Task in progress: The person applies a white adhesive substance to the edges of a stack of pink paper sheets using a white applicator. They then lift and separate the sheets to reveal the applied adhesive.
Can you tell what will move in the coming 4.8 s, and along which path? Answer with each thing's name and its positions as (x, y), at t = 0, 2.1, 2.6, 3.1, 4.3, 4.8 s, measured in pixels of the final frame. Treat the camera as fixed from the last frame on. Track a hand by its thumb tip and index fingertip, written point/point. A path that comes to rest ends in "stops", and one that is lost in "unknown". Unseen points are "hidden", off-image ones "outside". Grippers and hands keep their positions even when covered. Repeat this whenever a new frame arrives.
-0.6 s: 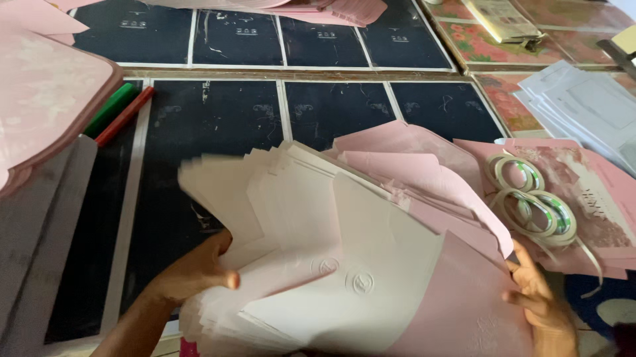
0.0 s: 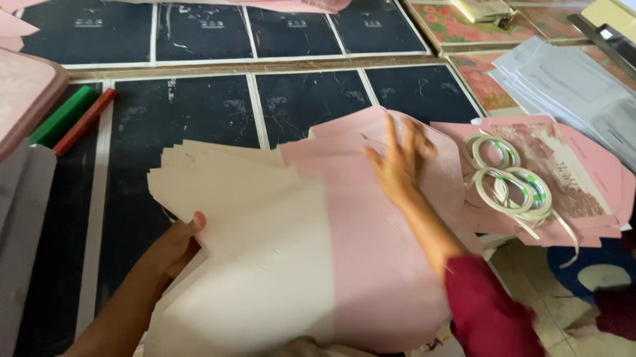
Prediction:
thick stack of pink and white envelope sheets: (313, 253) (316, 127) (297, 150) (310, 137) outside outside
right hand: (367, 154)/(388, 123) (491, 168)/(554, 101) (497, 190)/(536, 140) (496, 212)/(515, 201) outside (191, 123)/(198, 123)

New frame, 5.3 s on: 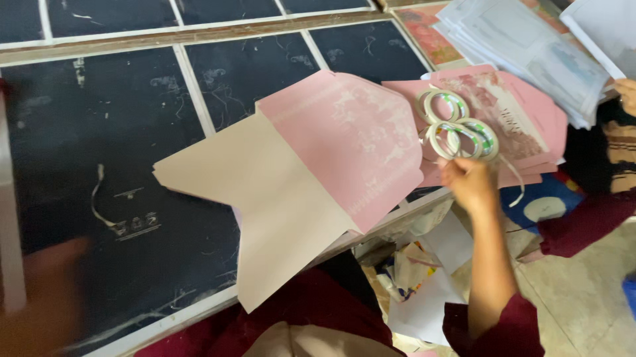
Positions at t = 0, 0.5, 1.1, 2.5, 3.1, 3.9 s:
smaller stack of pink and white envelope sheets: (293, 178) (323, 178) (320, 173) (310, 168) (308, 161) (308, 161)
white double-sided tape roll: (453, 142) (453, 142) (453, 142) (482, 137) (477, 134) (547, 222)
right hand: (444, 166)/(443, 174) (436, 168)/(442, 175) (410, 134)/(422, 135) (443, 130)/(462, 140) (451, 169)/(452, 157) (485, 217)/(484, 201)

